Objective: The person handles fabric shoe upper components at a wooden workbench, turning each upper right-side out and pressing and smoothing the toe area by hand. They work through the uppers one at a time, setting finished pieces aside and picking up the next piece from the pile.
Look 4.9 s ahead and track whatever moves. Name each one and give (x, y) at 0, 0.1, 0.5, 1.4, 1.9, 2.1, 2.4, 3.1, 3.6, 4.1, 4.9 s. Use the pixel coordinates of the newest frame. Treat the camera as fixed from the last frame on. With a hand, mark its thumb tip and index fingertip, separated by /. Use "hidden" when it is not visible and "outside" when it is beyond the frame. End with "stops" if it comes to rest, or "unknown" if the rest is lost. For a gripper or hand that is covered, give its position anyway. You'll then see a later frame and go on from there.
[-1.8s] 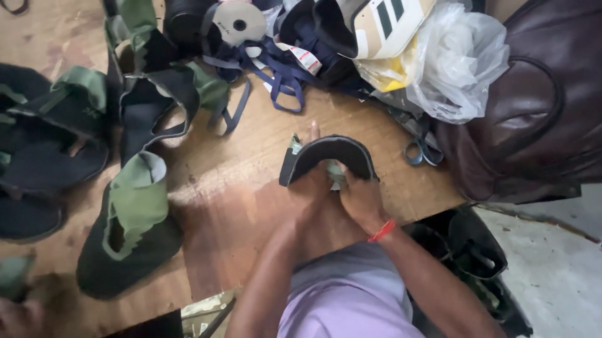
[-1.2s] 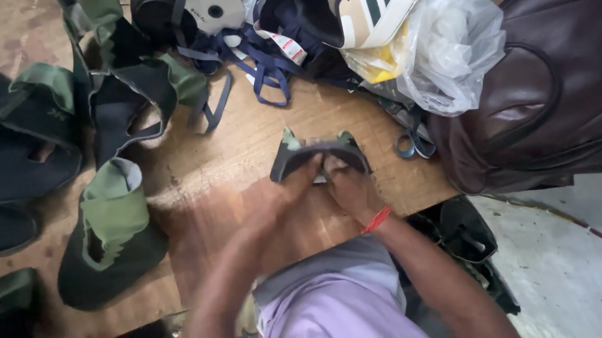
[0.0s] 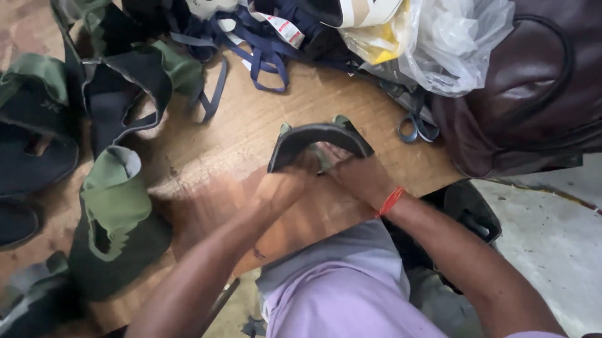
black and green fabric shoe upper: (320, 141) (321, 149) (324, 167) (319, 148) (326, 147) (326, 135) (272, 146) (307, 151) (289, 132) (296, 133) (287, 138)
left hand: (303, 173)/(312, 157) (298, 181)/(310, 162) (306, 199)/(311, 181) (302, 195)/(308, 180) (311, 169)/(319, 154) (311, 163)/(312, 154) (275, 156)/(279, 136) (312, 169)/(311, 161) (302, 142)/(299, 135) (303, 154)/(301, 153) (293, 144)/(298, 124)
right hand: (333, 168)/(323, 144) (332, 175)/(322, 149) (337, 171)/(320, 155) (327, 175)/(319, 154) (313, 176)/(305, 151) (310, 175)/(302, 150) (309, 164)/(301, 148) (315, 150)/(302, 135) (313, 138)/(309, 132) (318, 133)/(310, 124) (312, 154)/(312, 146)

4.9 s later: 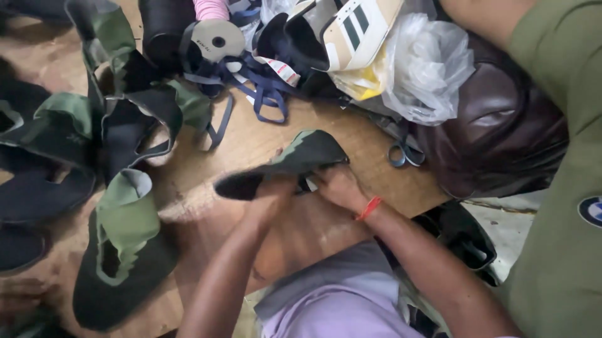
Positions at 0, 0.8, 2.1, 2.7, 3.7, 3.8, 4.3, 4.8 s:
black and green fabric shoe upper: (287, 164) (291, 159) (298, 167) (288, 171) (283, 169) (284, 167) (289, 179) (284, 176)
left hand: (293, 170)/(297, 151) (302, 164)/(302, 149) (302, 175)/(299, 156) (301, 177)/(298, 156) (288, 173)/(289, 158) (286, 176)/(288, 160) (294, 191)/(287, 163) (287, 190)/(284, 163)
right hand: (311, 180)/(311, 171) (324, 171)/(322, 165) (329, 166)/(323, 155) (324, 181)/(316, 171) (316, 188)/(315, 182) (319, 191)/(317, 185) (325, 196)/(321, 190) (307, 225)/(308, 191)

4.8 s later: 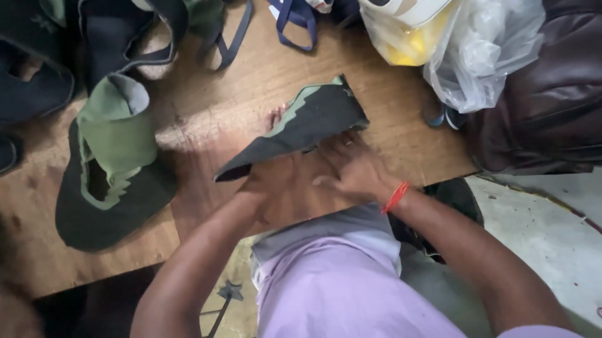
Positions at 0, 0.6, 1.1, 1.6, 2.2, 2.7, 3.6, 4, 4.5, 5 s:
black and green fabric shoe upper: (299, 127) (307, 133) (304, 134) (344, 135) (349, 132) (350, 127) stops
left hand: (300, 143)/(301, 113) (308, 173)/(305, 144) (337, 176)/(334, 149) (333, 149)/(324, 122) (332, 166)/(319, 131) (311, 145)/(313, 133) (308, 138)/(309, 127) (312, 152)/(314, 139) (307, 152)/(313, 135) (304, 158)/(318, 134)
right hand: (317, 182)/(323, 147) (330, 156)/(328, 143) (342, 146)/(335, 124) (334, 207)/(328, 200) (352, 159)/(340, 147) (337, 142)/(329, 123) (332, 121)/(333, 106) (338, 121)/(333, 110) (343, 120)/(335, 106) (345, 128)/(340, 115)

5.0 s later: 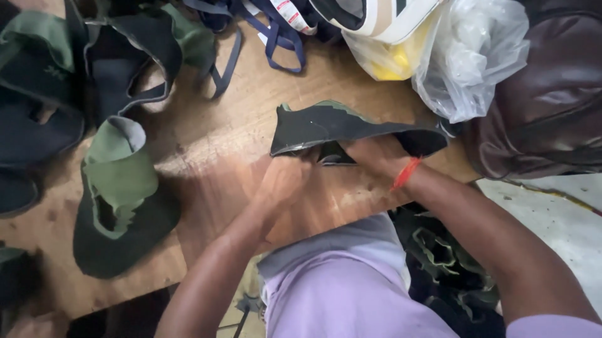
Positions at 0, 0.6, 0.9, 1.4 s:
black and green fabric shoe upper: (348, 131) (350, 137) (345, 142) (367, 128)
left hand: (305, 168)/(317, 144) (324, 181)/(324, 166) (330, 181)/(329, 160) (342, 197)/(347, 157)
right hand: (342, 136)/(336, 124) (361, 169)/(341, 147) (357, 190)/(335, 178) (355, 143)/(345, 132)

